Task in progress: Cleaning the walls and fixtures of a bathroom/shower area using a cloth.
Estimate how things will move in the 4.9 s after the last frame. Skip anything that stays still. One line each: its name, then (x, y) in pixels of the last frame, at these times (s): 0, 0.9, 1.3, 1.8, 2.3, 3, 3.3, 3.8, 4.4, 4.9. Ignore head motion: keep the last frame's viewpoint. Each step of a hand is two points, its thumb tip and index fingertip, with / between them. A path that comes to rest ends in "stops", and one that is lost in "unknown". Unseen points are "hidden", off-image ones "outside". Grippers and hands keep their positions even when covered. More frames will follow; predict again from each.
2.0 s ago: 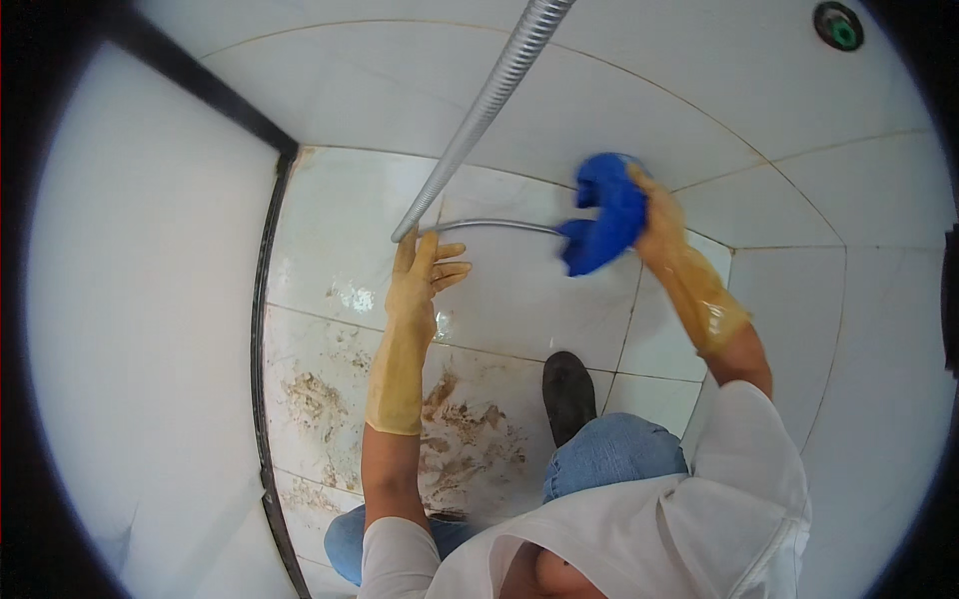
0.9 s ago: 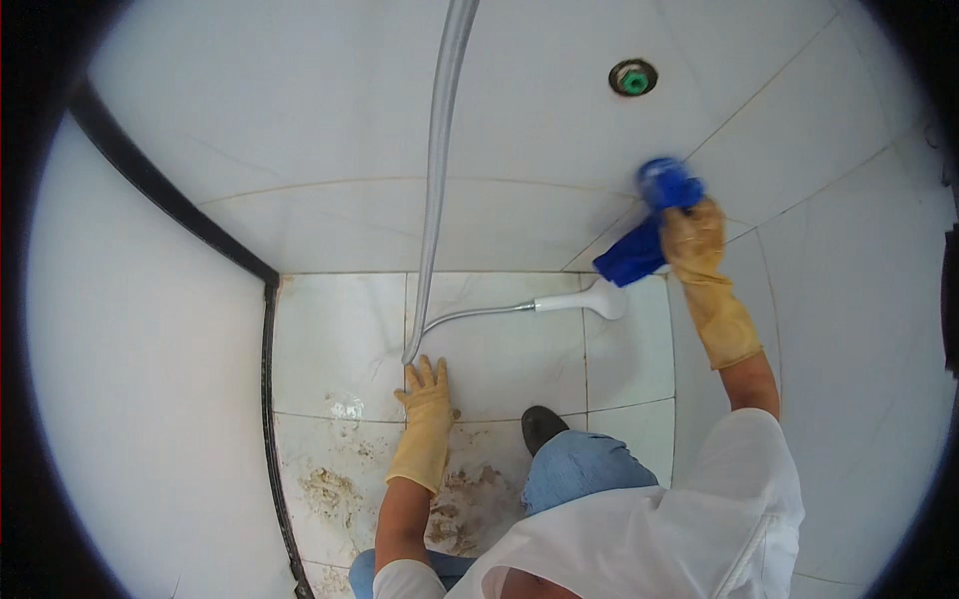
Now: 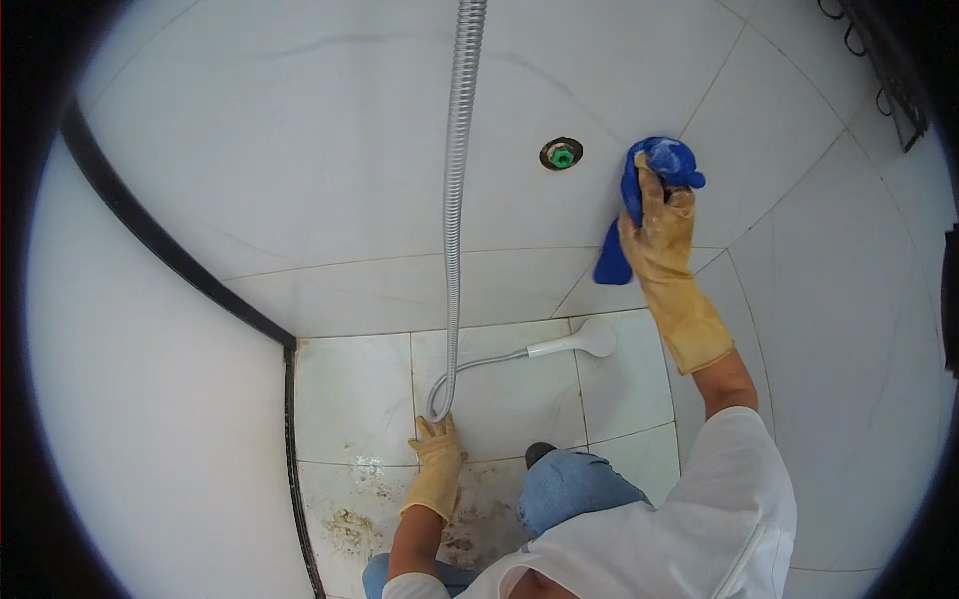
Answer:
blue cleaning cloth: (644, 187) (524, 152) (589, 201) (442, 102) (491, 287) (640, 1) (721, 51) (746, 61) (795, 151) (801, 109)
right hand: (634, 209)/(638, 157) (540, 168)/(519, 159) (568, 215)/(570, 182) (428, 98)/(412, 87) (478, 317)/(459, 311) outside outside (756, 4)/outside (820, 103)/(854, 92) (815, 64)/(839, 29)

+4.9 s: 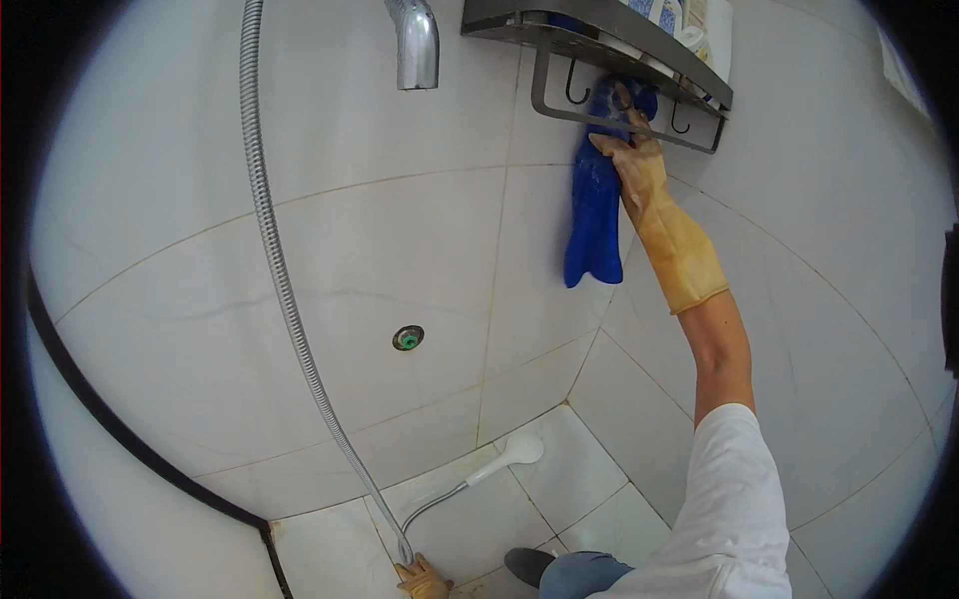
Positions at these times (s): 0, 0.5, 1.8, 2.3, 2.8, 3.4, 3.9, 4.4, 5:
blue cleaning cloth: (598, 192) (593, 228) (566, 217) (564, 281) (614, 242) (589, 329) (538, 293) (604, 261) (585, 351)
right hand: (599, 142)/(612, 90) (606, 145)/(639, 127) (563, 157)/(604, 110) (552, 254)/(578, 199) (631, 187)/(646, 139) (585, 323)/(608, 287) (514, 319)/(522, 278) (598, 230)/(607, 187) (581, 343)/(602, 311)

